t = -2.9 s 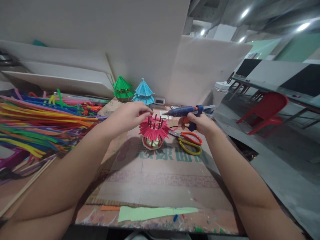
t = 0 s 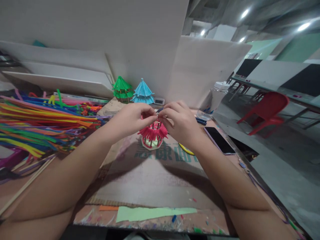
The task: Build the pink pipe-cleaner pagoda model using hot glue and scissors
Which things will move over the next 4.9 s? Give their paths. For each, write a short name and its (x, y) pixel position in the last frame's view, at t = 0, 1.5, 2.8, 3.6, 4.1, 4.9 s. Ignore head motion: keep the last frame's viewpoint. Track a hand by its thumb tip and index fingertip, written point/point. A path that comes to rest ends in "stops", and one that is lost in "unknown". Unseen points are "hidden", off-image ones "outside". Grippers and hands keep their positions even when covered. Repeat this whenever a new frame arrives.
left hand: (157, 118)/(153, 123) (150, 119)/(151, 120) (151, 119)/(152, 119) (153, 120)/(152, 121) (153, 120)/(151, 121) (149, 110)/(148, 108)
right hand: (160, 115)/(158, 120) (158, 118)/(156, 122) (158, 128)/(154, 130) (155, 125)/(152, 128) (153, 125)/(151, 127) (164, 117)/(165, 124)

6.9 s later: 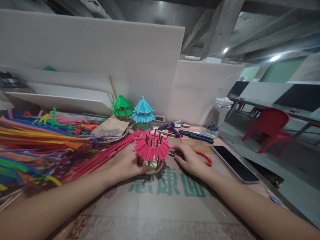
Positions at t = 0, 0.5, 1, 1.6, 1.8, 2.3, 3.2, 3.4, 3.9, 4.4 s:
right hand: (176, 156)/(173, 149) (186, 142)/(183, 139) (162, 123)/(159, 126) (157, 138)/(156, 141) (158, 139)/(157, 142) (157, 139)/(156, 142) (172, 123)/(169, 131) (170, 125)/(165, 130) (167, 128)/(159, 131) (163, 135)/(154, 139)

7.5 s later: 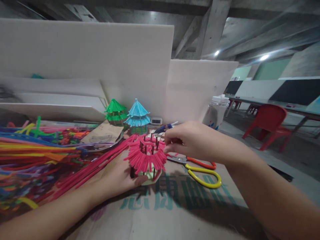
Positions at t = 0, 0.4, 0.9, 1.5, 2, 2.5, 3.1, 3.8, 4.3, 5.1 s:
short pink pipe cleaner: (181, 148) (181, 148) (181, 148) (181, 148) (181, 148) (181, 148) (177, 127) (172, 95) (152, 115) (160, 129)
left hand: (152, 175)/(154, 160) (151, 174)/(153, 161) (150, 177)/(150, 159) (149, 174)/(146, 167) (149, 176)/(147, 166) (128, 166)/(134, 165) (147, 178)/(148, 164) (142, 171)/(146, 162) unknown
right hand: (168, 146)/(170, 151) (160, 145)/(152, 142) (157, 144)/(145, 143) (161, 135)/(154, 137) (183, 120)/(195, 126) (185, 138)/(181, 140) (178, 152)/(178, 151) (192, 107)/(187, 108) (189, 123)/(180, 128) (174, 131)/(178, 141)

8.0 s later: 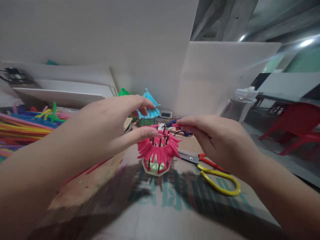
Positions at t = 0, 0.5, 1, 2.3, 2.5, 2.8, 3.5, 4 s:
pink pipe-cleaner pagoda: (158, 151) (159, 150) (159, 152) (159, 158) stops
short pink pipe cleaner: (167, 126) (168, 132) (164, 135) (163, 139) (163, 140) (163, 141) stops
left hand: (158, 125)/(150, 111) (160, 148)/(155, 111) (157, 142)/(161, 116) (159, 137)/(161, 139) (159, 137)/(159, 140) (159, 138)/(158, 140) stops
right hand: (189, 127)/(176, 126) (184, 128)/(177, 131) (179, 133)/(173, 135) (174, 140)/(165, 143) (175, 139)/(166, 141) (174, 140)/(165, 143) (175, 140)/(169, 144) (174, 140)/(166, 143)

